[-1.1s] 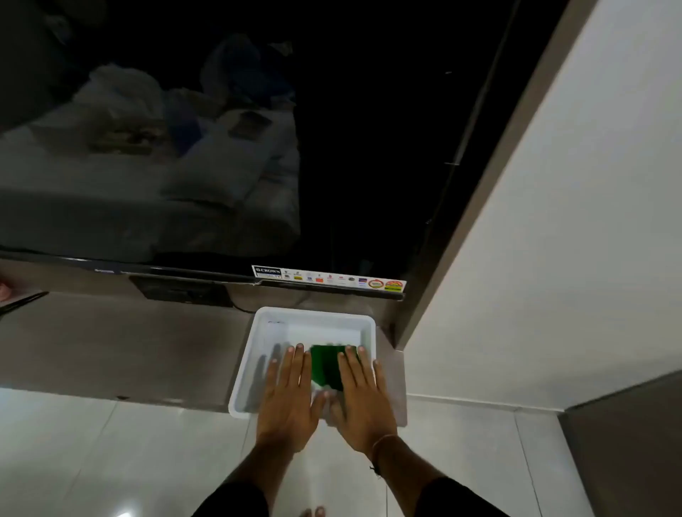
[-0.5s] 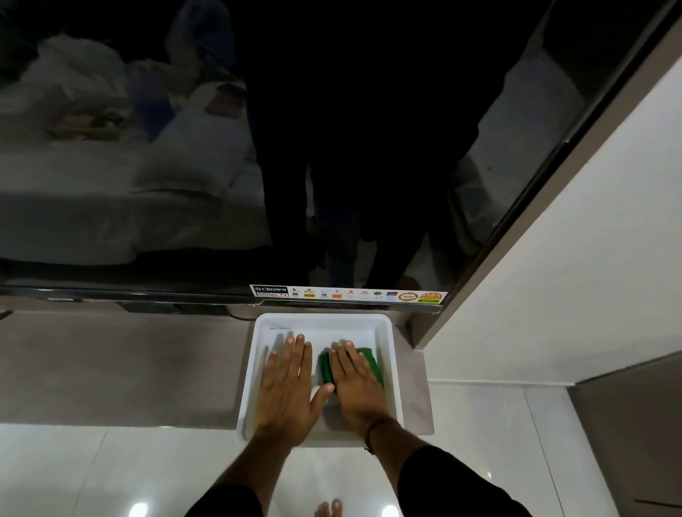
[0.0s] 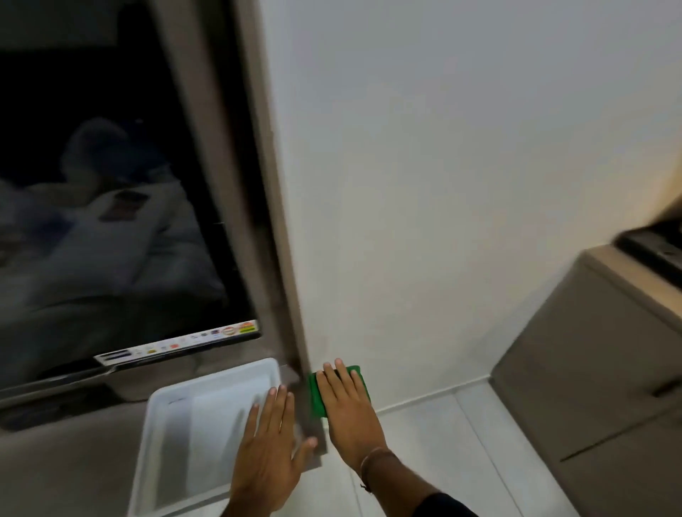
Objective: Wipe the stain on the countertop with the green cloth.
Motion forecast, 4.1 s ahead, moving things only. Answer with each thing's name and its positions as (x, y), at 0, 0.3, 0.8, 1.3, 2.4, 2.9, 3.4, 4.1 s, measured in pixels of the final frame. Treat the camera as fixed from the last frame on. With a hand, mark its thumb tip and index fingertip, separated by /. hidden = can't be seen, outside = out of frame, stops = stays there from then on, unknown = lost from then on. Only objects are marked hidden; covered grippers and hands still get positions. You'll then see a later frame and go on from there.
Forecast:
green cloth: (337, 390) (559, 437) outside outside outside outside outside outside
left hand: (329, 436)/(302, 400) (527, 447)/(484, 412) outside outside outside stops
right hand: (344, 410)/(334, 367) (563, 455)/(553, 403) outside outside outside outside outside outside

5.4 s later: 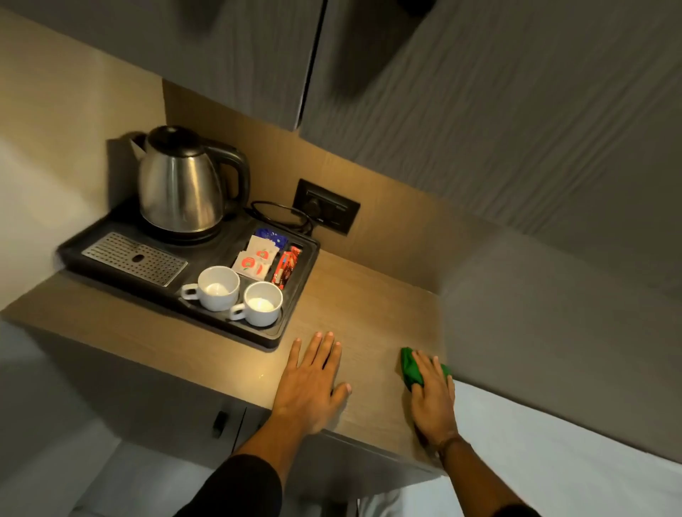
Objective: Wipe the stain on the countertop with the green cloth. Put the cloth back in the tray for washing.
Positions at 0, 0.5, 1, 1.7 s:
green cloth: (423, 369) (305, 469) outside hidden
left hand: (349, 379)/(338, 338) outside unknown
right hand: (416, 384)/(411, 351) (321, 491)/(288, 453) unknown

